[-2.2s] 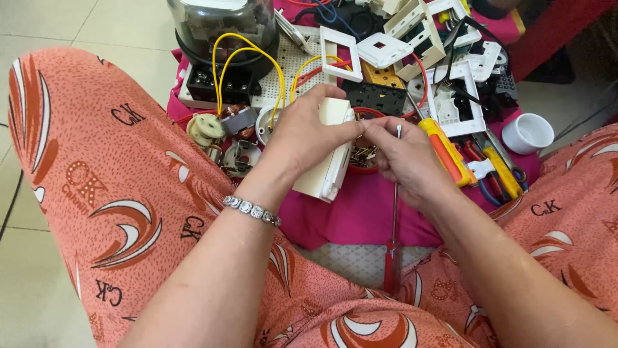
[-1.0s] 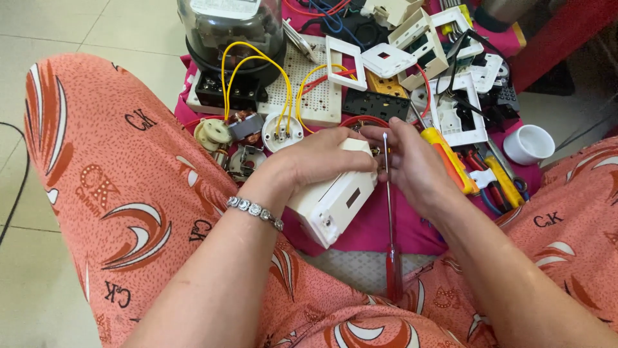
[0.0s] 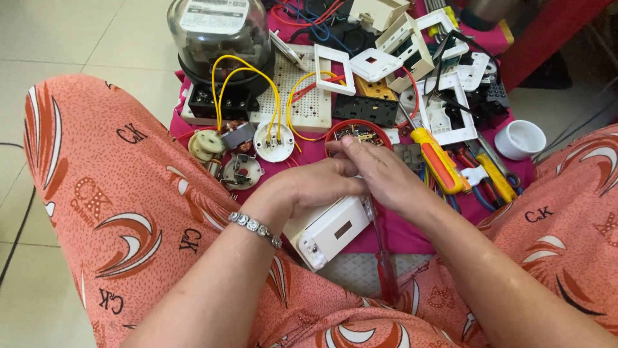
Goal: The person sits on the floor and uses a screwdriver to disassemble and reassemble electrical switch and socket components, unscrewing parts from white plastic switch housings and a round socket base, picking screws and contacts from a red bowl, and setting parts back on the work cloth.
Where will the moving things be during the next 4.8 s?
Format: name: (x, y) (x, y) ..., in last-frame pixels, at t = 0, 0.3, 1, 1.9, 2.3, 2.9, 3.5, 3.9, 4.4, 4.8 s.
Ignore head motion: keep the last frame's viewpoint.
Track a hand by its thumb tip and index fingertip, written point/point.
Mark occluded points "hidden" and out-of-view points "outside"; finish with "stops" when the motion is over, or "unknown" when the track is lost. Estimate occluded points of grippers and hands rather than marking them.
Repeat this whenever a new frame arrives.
cream switch box with white faceplate: (328, 228) (316, 205) (322, 123) (335, 94) (286, 76) (287, 79) (291, 79) (300, 75) (308, 78) (310, 81)
long red-handled screwdriver: (378, 230) (356, 199) (363, 124) (387, 99) (402, 154) (400, 178) (398, 180) stops
left hand: (372, 193)/(370, 188) (359, 155)/(354, 163) (332, 91)/(308, 49) (356, 110)/(329, 109) (311, 98)/(284, 78) (314, 91)/(303, 84) (323, 95)/(307, 85) (332, 99)/(312, 86) (336, 110)/(309, 97) (336, 111)/(310, 98)
right hand: (348, 133)/(330, 152) (356, 129)/(342, 137) (363, 159)/(348, 148) (378, 104)/(376, 124) (404, 174)/(396, 145) (411, 198)/(395, 173) (408, 198)/(392, 175) (418, 195)/(388, 175) (402, 200)/(381, 180) (404, 197)/(387, 178)

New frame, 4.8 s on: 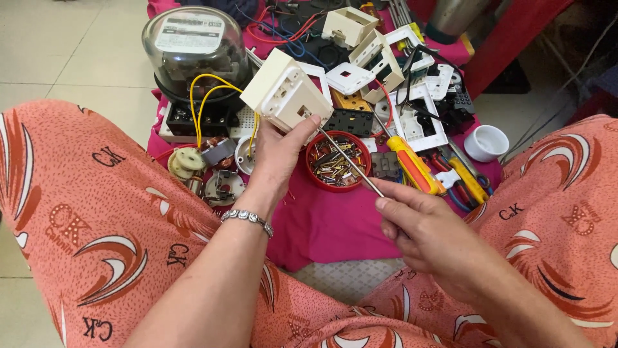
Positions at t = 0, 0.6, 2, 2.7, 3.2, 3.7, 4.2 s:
cream switch box with white faceplate: (288, 95) (293, 93) (311, 100) (307, 92) (307, 88) (306, 92) (317, 97)
long red-handled screwdriver: (377, 189) (381, 195) (394, 188) (405, 172) (407, 168) (407, 166) (407, 174)
left hand: (314, 123)/(289, 110) (318, 125)/(294, 111) (328, 127)/(301, 111) (317, 130)/(304, 107) (315, 140)/(301, 106) (312, 140)/(300, 107) (315, 146)/(305, 112)
right hand: (383, 203)/(367, 185) (392, 207)/(375, 196) (404, 209)/(393, 183) (423, 193)/(415, 178) (432, 199)/(420, 170) (425, 191)/(418, 163) (410, 188)/(413, 181)

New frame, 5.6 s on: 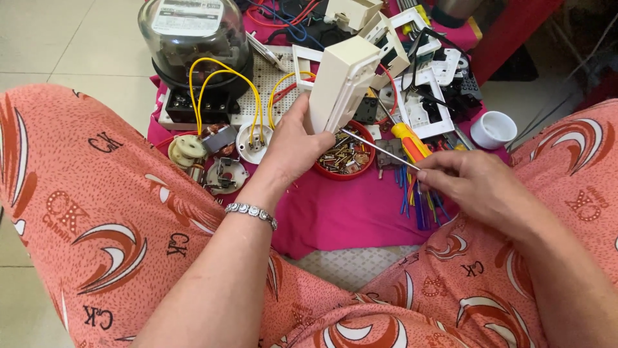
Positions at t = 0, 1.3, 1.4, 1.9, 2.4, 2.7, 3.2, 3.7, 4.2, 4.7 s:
long red-handled screwdriver: (413, 166) (393, 163) (383, 158) (383, 158) (381, 158) (373, 153) (370, 153) (358, 147) stops
left hand: (327, 139)/(321, 96) (321, 142)/(316, 100) (321, 142)/(320, 102) (325, 143)/(325, 104) (324, 140)/(322, 101) (324, 142)/(322, 103) (328, 143)/(326, 106) (330, 142)/(327, 105) (332, 144)/(332, 108) (332, 142)/(332, 109)
right hand: (423, 178)/(416, 176) (393, 174)/(387, 168) (391, 161)/(382, 166) (391, 168)/(384, 164) (385, 167)/(378, 162) (377, 162)/(375, 162) (374, 165)/(371, 159) (364, 155)/(363, 152) (366, 152)/(359, 156) (364, 149)/(362, 164)

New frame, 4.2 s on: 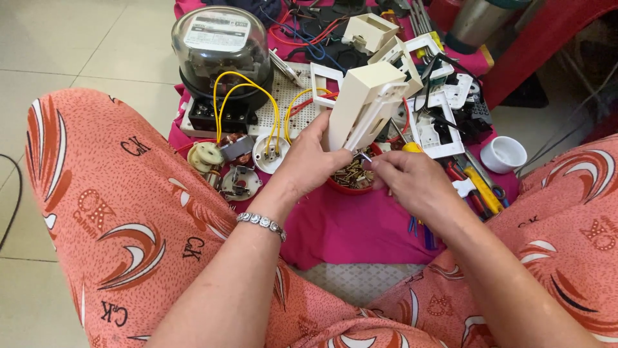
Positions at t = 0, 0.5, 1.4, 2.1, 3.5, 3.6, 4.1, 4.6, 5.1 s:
long red-handled screwdriver: (369, 159) (369, 158) (417, 222) (430, 235) (428, 232) (425, 231) (422, 233) stops
left hand: (347, 156)/(348, 122) (347, 154)/(349, 122) (352, 154)/(353, 124) (355, 156)/(357, 128) (374, 151)/(352, 126) stops
right hand: (380, 165)/(372, 169) (378, 163)/(375, 177) (366, 170)/(372, 166) (372, 157)/(365, 172) (373, 153)/(373, 160) (373, 155)/(374, 160) (371, 150)/(373, 158) (375, 150)/(370, 157) (372, 154)/(375, 157)

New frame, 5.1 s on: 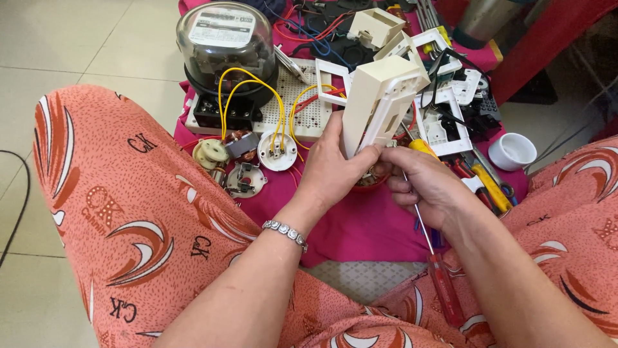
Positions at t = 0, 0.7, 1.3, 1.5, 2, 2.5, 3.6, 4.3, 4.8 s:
long red-handled screwdriver: (426, 235) (425, 236) (422, 235) (423, 236) (420, 237) (418, 235) (415, 234) stops

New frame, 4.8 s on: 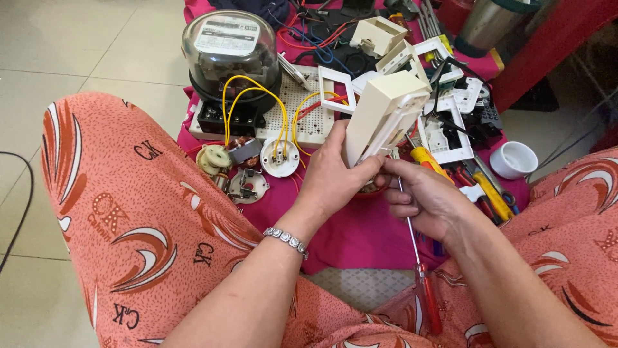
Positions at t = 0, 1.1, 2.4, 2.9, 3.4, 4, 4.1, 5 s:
long red-handled screwdriver: (414, 244) (413, 244) (415, 242) (415, 236) (416, 237) (410, 238) (411, 239) (408, 229)

